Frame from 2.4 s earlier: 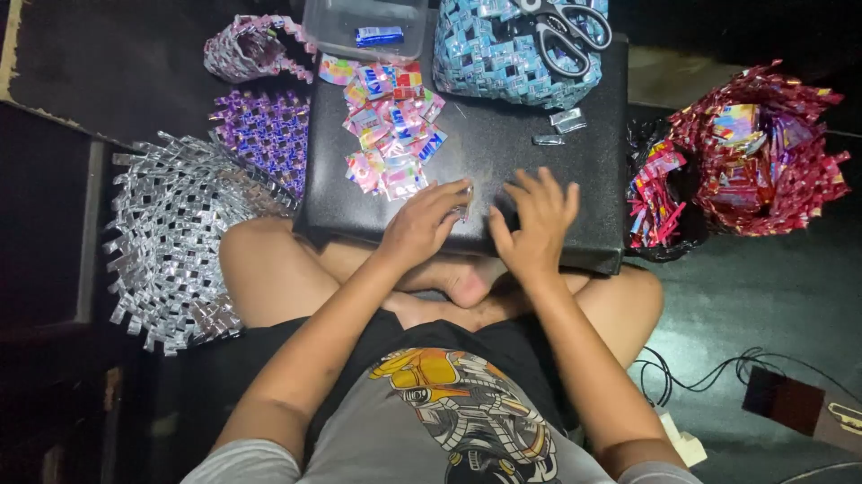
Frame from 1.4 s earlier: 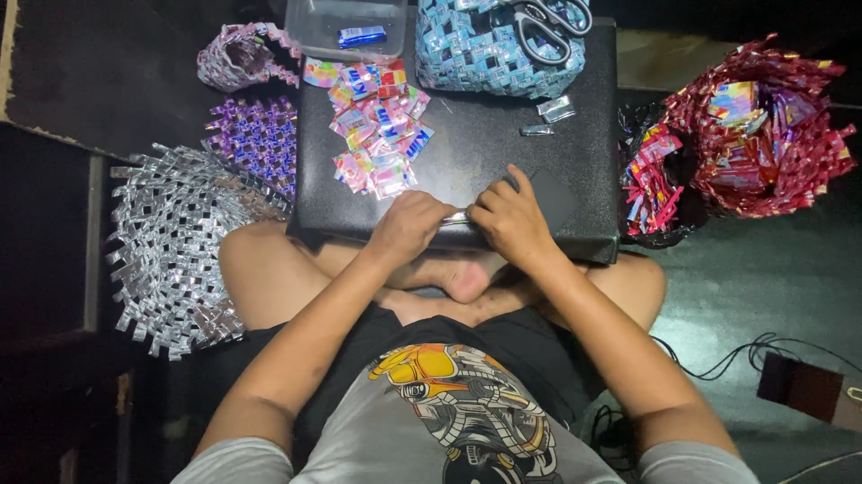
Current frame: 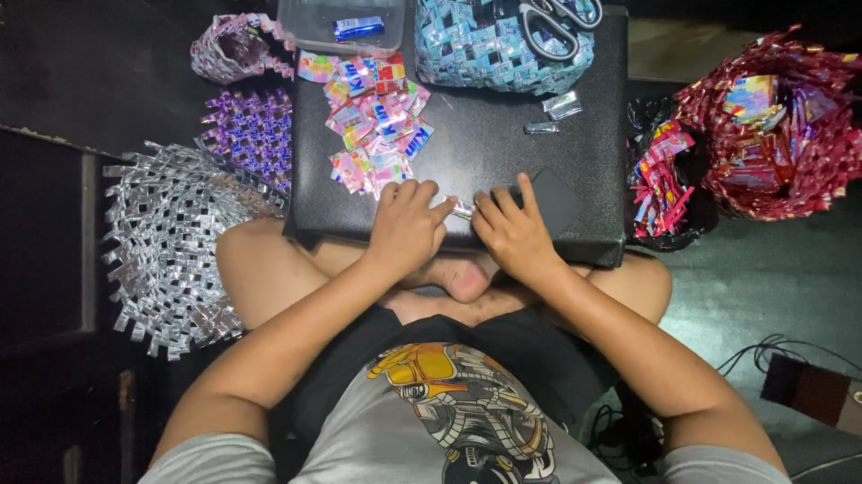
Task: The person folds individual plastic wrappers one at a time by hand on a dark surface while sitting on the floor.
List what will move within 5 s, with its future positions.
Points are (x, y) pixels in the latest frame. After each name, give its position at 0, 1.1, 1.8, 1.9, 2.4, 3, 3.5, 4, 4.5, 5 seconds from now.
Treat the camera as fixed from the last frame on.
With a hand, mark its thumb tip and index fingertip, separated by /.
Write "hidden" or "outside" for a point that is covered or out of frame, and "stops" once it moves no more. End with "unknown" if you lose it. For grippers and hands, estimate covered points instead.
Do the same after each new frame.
silver foil wrapper: (457, 207) (459, 203) (459, 199) (460, 198) (461, 197) (455, 200) (460, 221) (455, 226) (464, 238) (460, 236)
black square block: (531, 202) (493, 186) (490, 195) (489, 194) (487, 224) (534, 209) stops
left hand: (444, 215)/(450, 204) (463, 214)/(465, 181) (462, 214)/(463, 177) (461, 214)/(463, 177) (449, 210)/(462, 174) (448, 210)/(448, 174) (447, 222)/(456, 200) (445, 224)/(450, 213) (447, 239)/(452, 229) (444, 239)/(449, 230)
right hand: (479, 216)/(476, 209) (468, 201)/(478, 178) (465, 206)/(470, 192) (466, 202)/(470, 189) (471, 235)/(472, 218) (461, 211)/(467, 187) (473, 214)/(473, 184) (463, 216)/(470, 217) (475, 226)/(479, 235) (466, 238)/(473, 237)

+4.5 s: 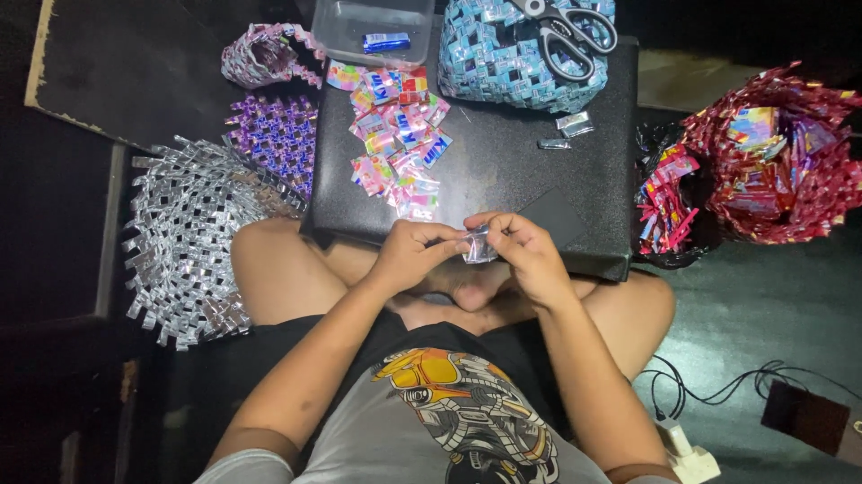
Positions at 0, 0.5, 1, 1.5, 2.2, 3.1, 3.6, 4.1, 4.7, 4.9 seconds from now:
silver foil wrapper: (478, 246) (474, 244) (471, 254) (464, 280) (485, 284) (477, 256) (471, 257) (464, 251) (478, 262) (482, 269)
left hand: (461, 247)/(466, 237) (458, 247)/(462, 238) (461, 249)/(478, 223) (451, 294)/(472, 234) (462, 302)/(475, 271) (458, 252)/(462, 246) (457, 251)/(463, 246) (447, 240)/(459, 234) (459, 250)/(466, 264) (459, 258)/(464, 267)
right hand: (491, 235)/(493, 244) (481, 246)/(487, 246) (482, 240)/(482, 263) (468, 276)/(481, 288) (489, 295)/(502, 281) (465, 266)/(473, 262) (461, 283)/(479, 272) (470, 272)/(475, 272) (483, 278)/(481, 286) (488, 281)/(484, 253)

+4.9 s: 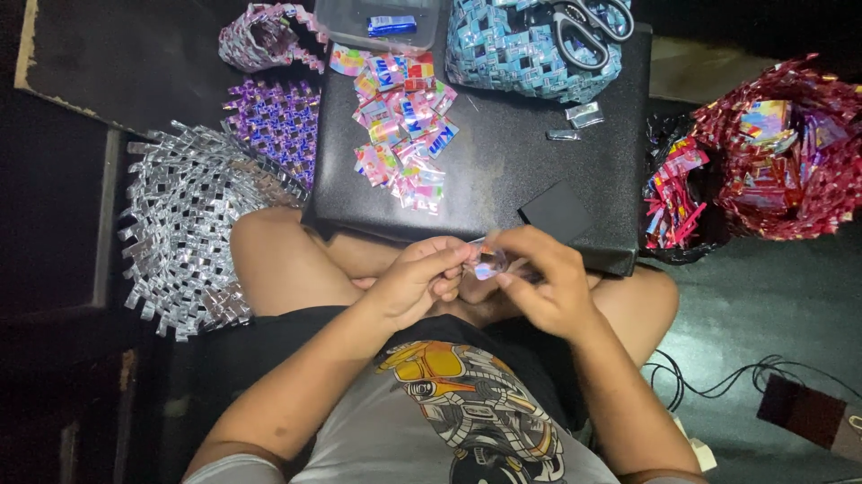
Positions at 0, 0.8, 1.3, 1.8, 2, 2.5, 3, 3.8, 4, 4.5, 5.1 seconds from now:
silver foil wrapper: (486, 261) (485, 296) (460, 321) (467, 310) (476, 307) (489, 312) (501, 287) (488, 267) (499, 268) (493, 265) (481, 255)
left hand: (462, 248)/(467, 258) (463, 275)/(464, 292) (469, 301)/(448, 314) (465, 305)/(444, 319) (458, 306)/(449, 314) (473, 326)/(467, 326) (493, 323)/(485, 311) (491, 288)/(477, 277) (495, 293)/(480, 284) (480, 280)/(475, 289) (464, 254)/(465, 271)
right hand: (494, 274)/(489, 244) (504, 276)/(503, 294) (484, 313)/(476, 332) (488, 306)/(480, 313) (503, 310)/(493, 306) (505, 318)/(502, 305) (517, 261)/(512, 259) (501, 254)/(487, 215) (513, 248)/(508, 236) (497, 245)/(498, 240) (491, 256)/(487, 232)

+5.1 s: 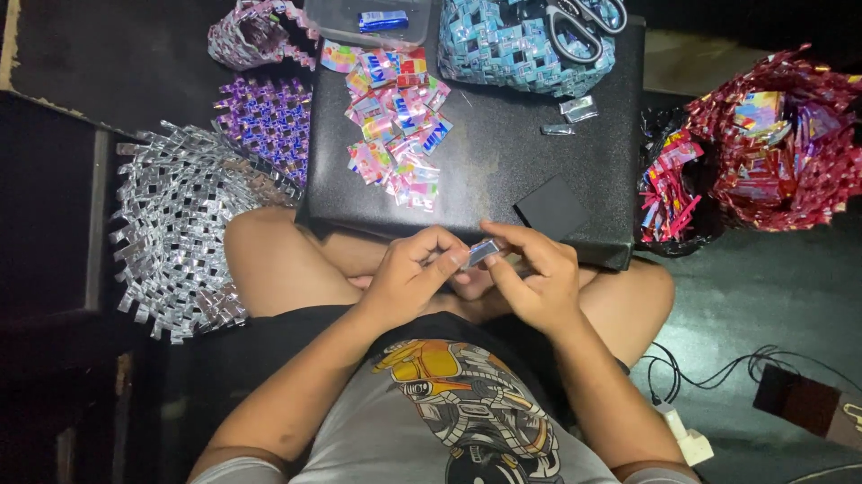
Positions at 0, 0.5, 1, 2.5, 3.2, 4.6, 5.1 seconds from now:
silver foil wrapper: (480, 253) (497, 257) (476, 245) (498, 225) (499, 234) (493, 197) (494, 207)
black square block: (551, 210) (551, 210) (551, 210) (551, 210) (551, 210) (546, 203) (521, 187)
left hand: (462, 251)/(463, 269) (489, 281)/(480, 271) (465, 250)/(462, 225) (488, 239)/(486, 216) (488, 246)/(486, 227) (493, 210)/(489, 206) (493, 223)/(487, 223)
right hand: (489, 253)/(485, 230) (506, 239)/(498, 235) (482, 263)/(496, 227) (517, 222)/(511, 214) (504, 244)/(503, 235) (512, 214)/(526, 189) (500, 198)/(499, 195)

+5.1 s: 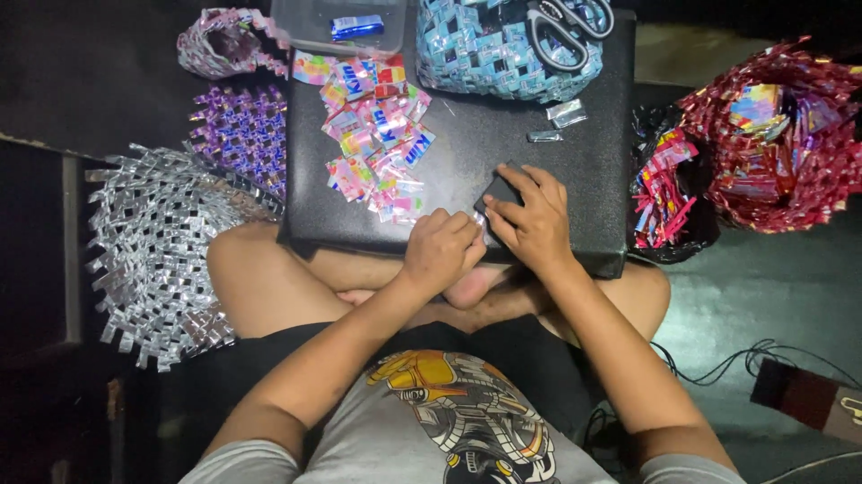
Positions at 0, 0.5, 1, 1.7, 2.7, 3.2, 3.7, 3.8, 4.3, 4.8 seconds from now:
silver foil wrapper: (480, 219) (483, 202) (474, 185) (523, 123) stops
black square block: (506, 196) (555, 198) stops
pink multicolored wrapper: (399, 204) (399, 204) (399, 204) (398, 203) (415, 193) (443, 268) (444, 274) stops
left hand: (481, 232)/(475, 232) (482, 234)/(480, 225) (439, 223)/(444, 219) (412, 218)/(395, 190) (411, 203)/(403, 181) (458, 281)/(439, 257) (457, 288)/(453, 257) (456, 284)/(453, 256) (463, 265)/(448, 249) (456, 249)/(445, 241)
right hand: (487, 206)/(486, 203) (536, 184)/(537, 179) (469, 213)/(472, 200) (589, 268)/(611, 269) (538, 349)/(554, 352) (458, 268)/(456, 258) (450, 278)/(455, 265) (449, 281)/(455, 266) (470, 259)/(447, 260) (445, 276)/(447, 263)

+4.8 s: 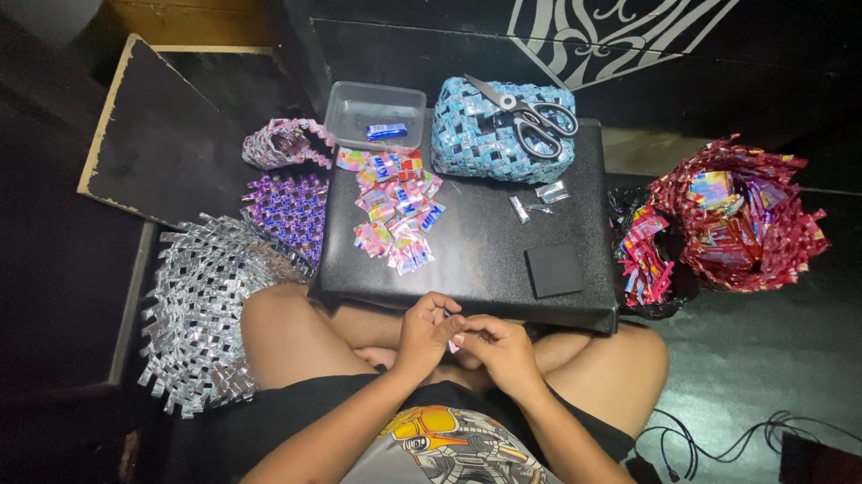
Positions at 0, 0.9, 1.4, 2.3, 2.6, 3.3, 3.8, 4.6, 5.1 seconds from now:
pink multicolored wrapper: (453, 336) (465, 305) (462, 310) (465, 355) (471, 369) (477, 332) (472, 326) (465, 321) (465, 308)
left hand: (468, 316)/(458, 310) (458, 318)/(454, 303) (450, 321)/(454, 307) (454, 375)/(464, 347) (444, 379)/(451, 369) (471, 357)/(475, 340) (466, 331)/(469, 330) (461, 319)/(459, 313) (456, 309)/(454, 307)
right hand: (458, 343)/(460, 331) (478, 318)/(478, 315) (469, 329)/(465, 319) (480, 361)/(480, 365) (485, 368)/(487, 372) (488, 327)/(480, 320) (481, 326)/(483, 324) (478, 336)/(474, 332) (463, 320)/(472, 334)

